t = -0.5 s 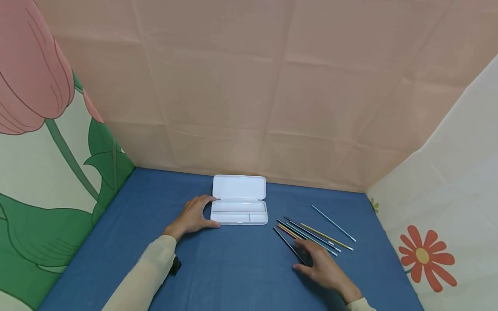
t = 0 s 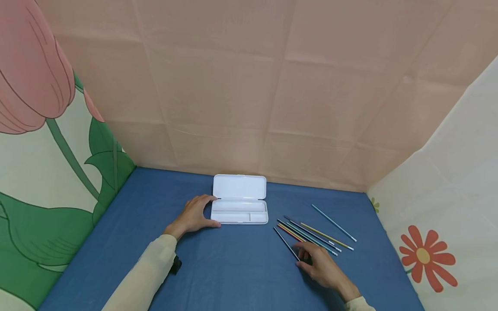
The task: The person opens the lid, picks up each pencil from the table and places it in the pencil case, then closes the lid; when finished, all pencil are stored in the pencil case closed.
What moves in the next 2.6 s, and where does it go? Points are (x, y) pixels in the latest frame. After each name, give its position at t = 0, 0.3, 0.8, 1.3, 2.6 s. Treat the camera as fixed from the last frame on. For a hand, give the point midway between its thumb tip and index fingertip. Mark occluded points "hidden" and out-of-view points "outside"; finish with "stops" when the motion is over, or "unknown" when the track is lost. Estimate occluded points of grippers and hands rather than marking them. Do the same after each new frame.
dark blue pencil: (293, 252) (290, 253) (286, 250) (280, 240) (250, 210)
right hand: (291, 254) (291, 256) (291, 256) (284, 243) (258, 212)

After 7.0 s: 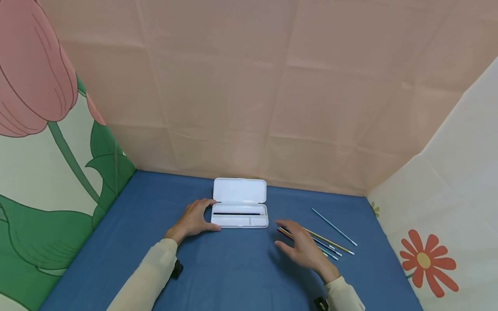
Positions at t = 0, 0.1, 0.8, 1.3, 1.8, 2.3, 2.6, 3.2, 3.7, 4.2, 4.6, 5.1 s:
red pencil: (286, 234) (286, 234) (286, 234) (286, 234) (300, 252) (296, 255) (295, 252) (288, 241) (272, 229) (260, 219) (251, 213) (245, 211)
right hand: (272, 232) (276, 235) (300, 251) (307, 257) (305, 263) (305, 263) (304, 260) (295, 249) (281, 233) (271, 222) (263, 216) (256, 213)

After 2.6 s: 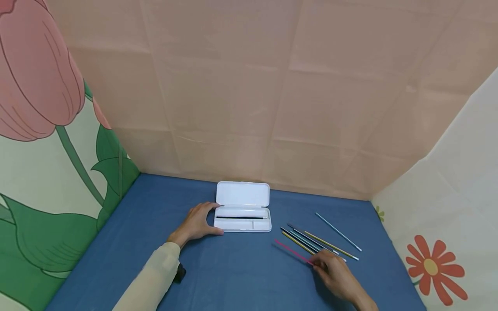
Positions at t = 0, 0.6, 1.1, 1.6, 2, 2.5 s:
red pencil: (299, 257) (292, 246) (275, 233) (264, 222) (255, 217) (248, 215)
right hand: (308, 265) (299, 253) (284, 237) (274, 226) (266, 219) (259, 216)

